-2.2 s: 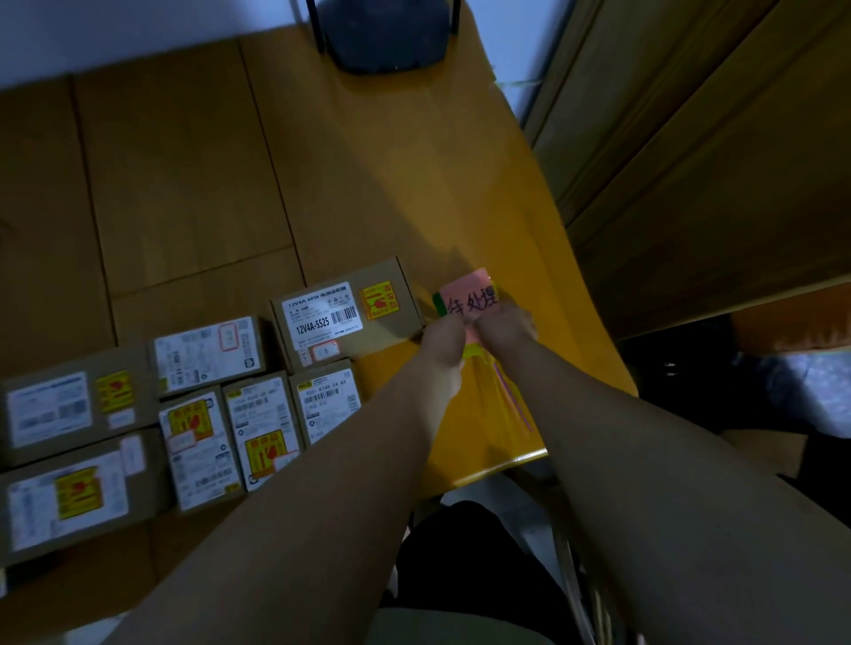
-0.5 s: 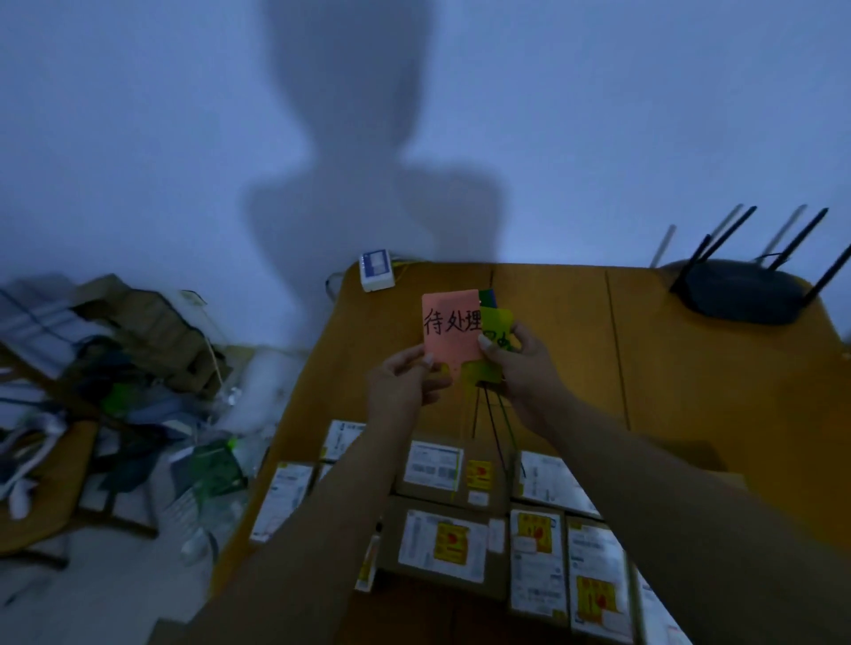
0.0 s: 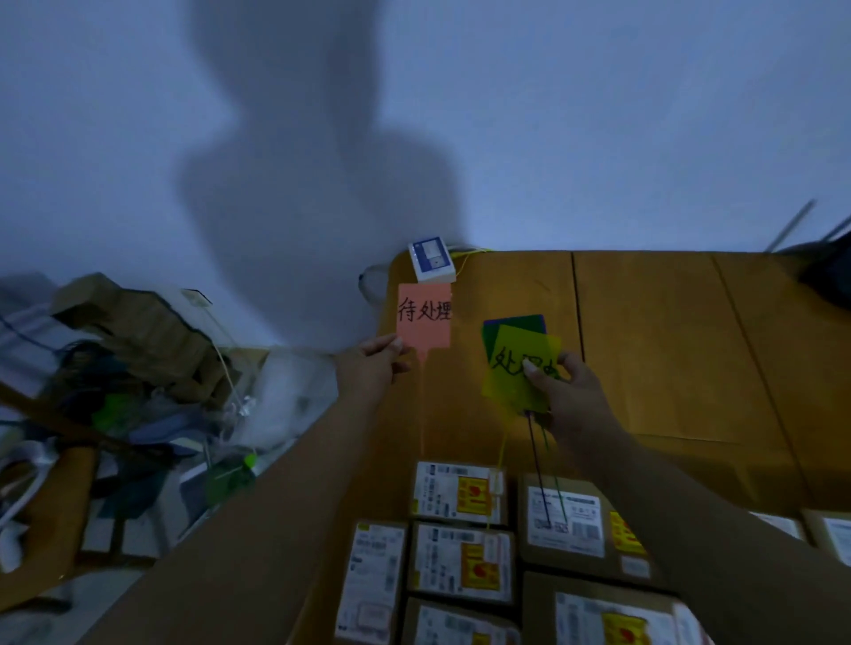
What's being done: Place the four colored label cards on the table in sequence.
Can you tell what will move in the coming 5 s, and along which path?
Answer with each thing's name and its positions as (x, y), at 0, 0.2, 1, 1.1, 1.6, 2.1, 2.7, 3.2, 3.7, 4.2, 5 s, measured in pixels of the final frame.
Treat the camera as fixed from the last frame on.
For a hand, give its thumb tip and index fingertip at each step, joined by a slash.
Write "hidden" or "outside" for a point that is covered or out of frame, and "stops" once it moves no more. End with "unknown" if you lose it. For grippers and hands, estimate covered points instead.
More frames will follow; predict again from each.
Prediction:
pink label card: (424, 315) (409, 336) (404, 337) (402, 335) stops
yellow label card: (523, 366) (517, 387) (511, 377) (515, 373) (567, 352) (558, 340) (570, 347) stops
green label card: (513, 331) (505, 354) (501, 345) (506, 341) (573, 322) (635, 358) (664, 366) (761, 360) (785, 355) (760, 368) (762, 368)
purple label card: hidden hidden hidden hidden hidden hidden hidden (804, 352) outside outside outside
left hand: (398, 344)/(397, 339) (385, 350)/(387, 348) (416, 369)/(407, 348) (414, 363)/(405, 344) (545, 369)/(538, 365) (545, 360)/(539, 354) (588, 389)/(580, 362) (749, 376)/(737, 378) (778, 376)/(763, 374) (760, 380)/(730, 367) outside
right hand: (524, 365)/(528, 354) (518, 384)/(522, 376) (511, 370)/(514, 362) (516, 366)/(519, 358) (574, 346)/(579, 349) (642, 366)/(641, 365) (672, 375)/(669, 374) (772, 374)/(765, 376) outside outside outside

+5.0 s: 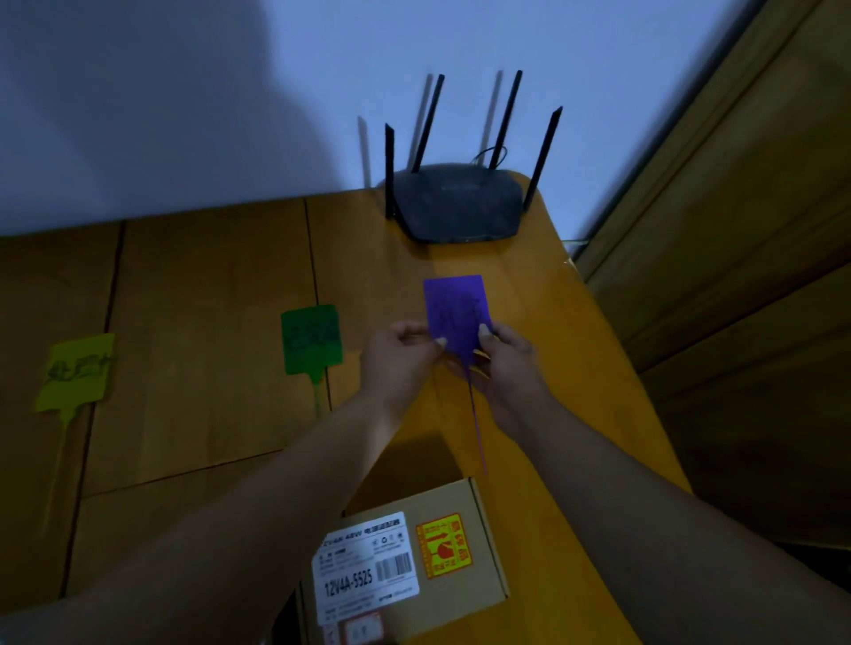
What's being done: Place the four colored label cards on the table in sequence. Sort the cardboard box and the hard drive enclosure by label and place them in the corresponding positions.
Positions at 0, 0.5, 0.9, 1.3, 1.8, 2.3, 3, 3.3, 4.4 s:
brown power adapter box: (403, 564) (403, 564) (403, 564) (403, 564) (397, 561) (391, 509) (357, 506) (573, 435) (570, 377)
left hand: (444, 340)/(435, 329) (458, 329)/(451, 335) (436, 369)/(436, 361) (362, 539)/(366, 528) (344, 609)/(324, 515) (276, 568)/(210, 456) (97, 560)/(90, 492) (467, 470)/(445, 421) (490, 430)/(488, 408)
right hand: (476, 329)/(466, 323) (489, 332)/(491, 325) (485, 345)/(492, 332) (385, 504)/(380, 499) (433, 571)/(497, 508) (462, 507)/(489, 447) (466, 514)/(544, 436) (641, 425)/(673, 400) (539, 419)/(535, 413)

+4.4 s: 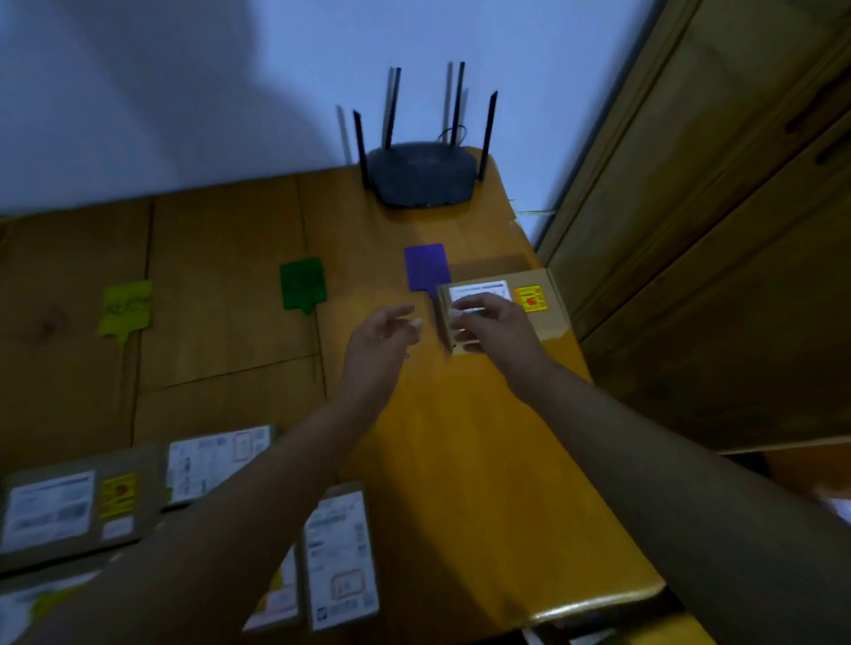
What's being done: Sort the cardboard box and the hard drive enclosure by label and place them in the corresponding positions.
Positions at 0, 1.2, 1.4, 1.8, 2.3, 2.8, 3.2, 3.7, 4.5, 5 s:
small box with white label: (339, 556) (341, 491) (294, 427) (272, 374) (438, 377) (493, 393) (494, 382) stops
small box with white label: (218, 461) (218, 461) (218, 461) (218, 461) (218, 461) (218, 461) (218, 461) (216, 466) (1, 326) outside
left hand: (418, 321)/(419, 308) (325, 594)/(291, 448) (257, 470)/(179, 371) (207, 392)/(198, 343) (407, 383)/(403, 361) (470, 397)/(470, 388) (419, 396)/(407, 372) (197, 496)/(189, 423) outside outside
right hand: (454, 316)/(454, 314) (322, 477)/(346, 442) (281, 412)/(305, 372) (260, 358)/(284, 314) (446, 379)/(449, 369) (505, 392)/(503, 383) (483, 354)/(491, 337) (238, 459)/(269, 412) (67, 367)/(113, 349) outside/(7, 310)

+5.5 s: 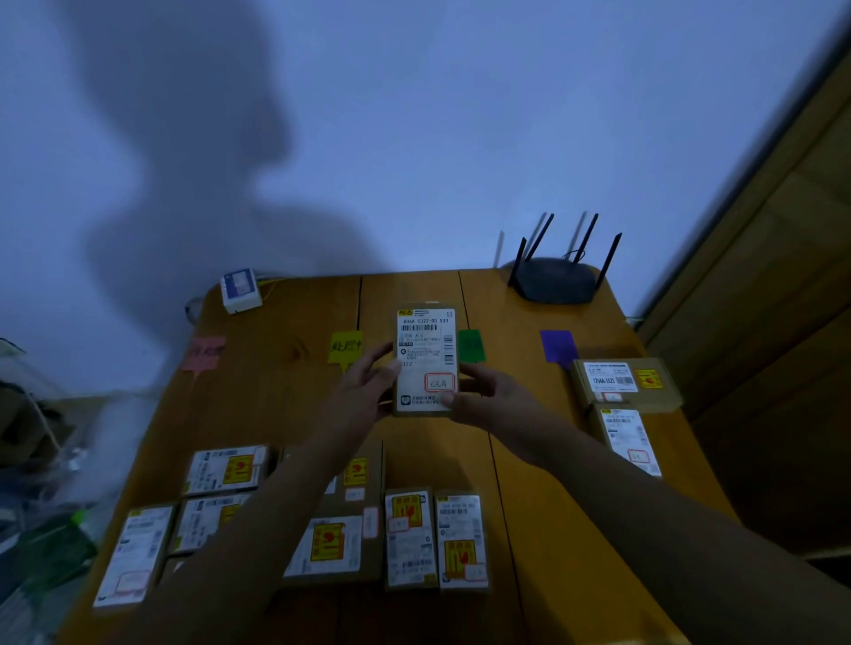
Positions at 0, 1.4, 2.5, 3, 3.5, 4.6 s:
small box with white label: (425, 360) (509, 381) stops
small box with white label and yellow sticker: (461, 540) (461, 540) (460, 541) (468, 456) (479, 350) (438, 301)
small box with white label and yellow sticker: (410, 537) hidden (415, 538) (418, 481) (382, 418) (357, 295)
left hand: (396, 363)/(400, 343) (498, 397)/(487, 387) (407, 609)/(425, 488) (446, 547)/(412, 430) (366, 421)/(361, 407) (357, 347)/(333, 307)
right hand: (441, 398)/(443, 366) (523, 393)/(520, 389) (451, 549)/(475, 519) (467, 464)/(473, 439) (480, 351)/(481, 334) (446, 317)/(458, 289)

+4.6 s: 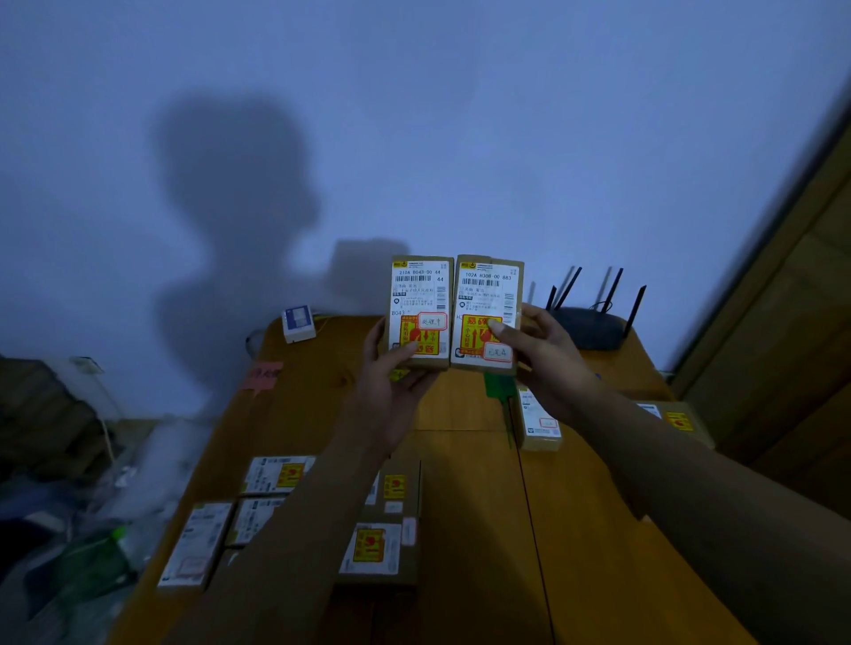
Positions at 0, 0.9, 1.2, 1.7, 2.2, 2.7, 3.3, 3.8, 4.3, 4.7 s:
small box with white label and yellow sticker: (487, 314) (505, 328) (529, 301) (579, 344) (583, 404) (569, 413) stops
small box with white label and yellow sticker: (420, 310) (437, 325) (464, 297) (535, 330) (553, 365) (552, 366) (516, 335) (378, 312) (315, 327) (291, 346)
left hand: (421, 347)/(401, 318) (422, 350)/(416, 335) (447, 319)/(438, 303) (503, 358)/(490, 344) (510, 410)/(494, 405) (509, 418)/(497, 414) (477, 381)/(467, 374) (379, 346)/(378, 335) (335, 369)/(335, 362) (300, 397)/(301, 387)
right hand: (492, 327)/(501, 309) (513, 343)/(518, 321) (535, 316)/(539, 300) (584, 356)/(590, 349) (587, 405)/(587, 405) (573, 419)/(580, 403) (499, 368)/(505, 349) (416, 348)/(426, 315) (369, 365)/(377, 333) (335, 390)/(345, 360)

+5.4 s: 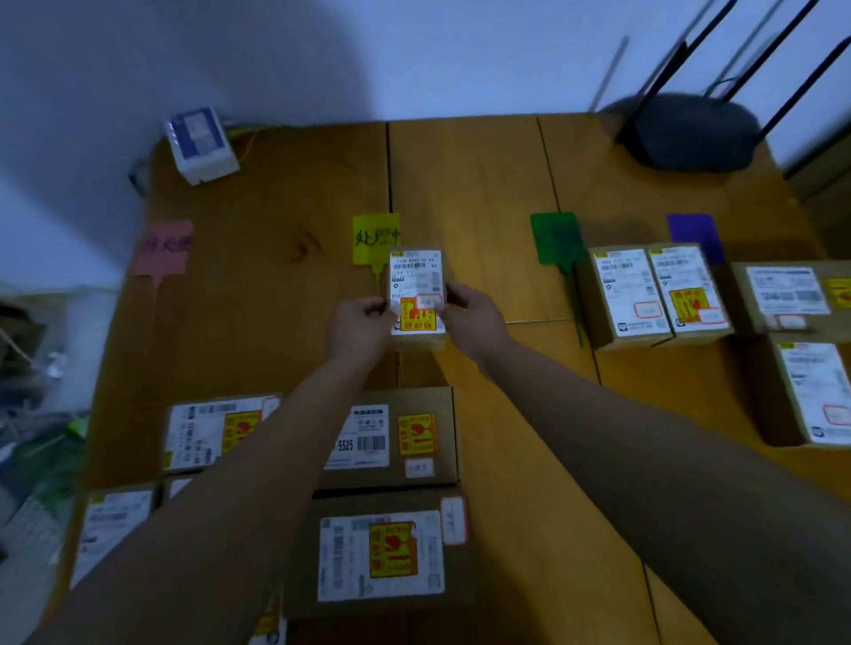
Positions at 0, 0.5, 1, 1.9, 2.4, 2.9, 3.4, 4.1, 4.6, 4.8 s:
brown power adapter box: (388, 438) (388, 438) (379, 438) (314, 338) (303, 389) (376, 418) (420, 410) (457, 386) (456, 402) (456, 402)
brown box with yellow sticker on shipping label: (382, 553) (382, 553) (382, 553) (382, 553) (382, 553) (382, 553) (382, 553) (382, 553) (386, 560) (390, 580)
left hand: (395, 306)/(390, 303) (357, 413)/(349, 341) (327, 488)/(341, 374) (77, 381)/(49, 309) (79, 440)/(93, 321) (237, 430)/(236, 381) (306, 415)/(296, 383) (390, 393)/(370, 380) (377, 640)/(397, 483) (356, 631)/(416, 500)
right hand: (436, 299)/(435, 286) (444, 358)/(466, 335) (436, 434)/(461, 395) (562, 298)/(541, 218) (461, 490)/(488, 278) (487, 491)/(512, 330) (492, 417)/(515, 350) (510, 392)/(517, 364) (501, 444)/(507, 390) (456, 532)/(458, 444)

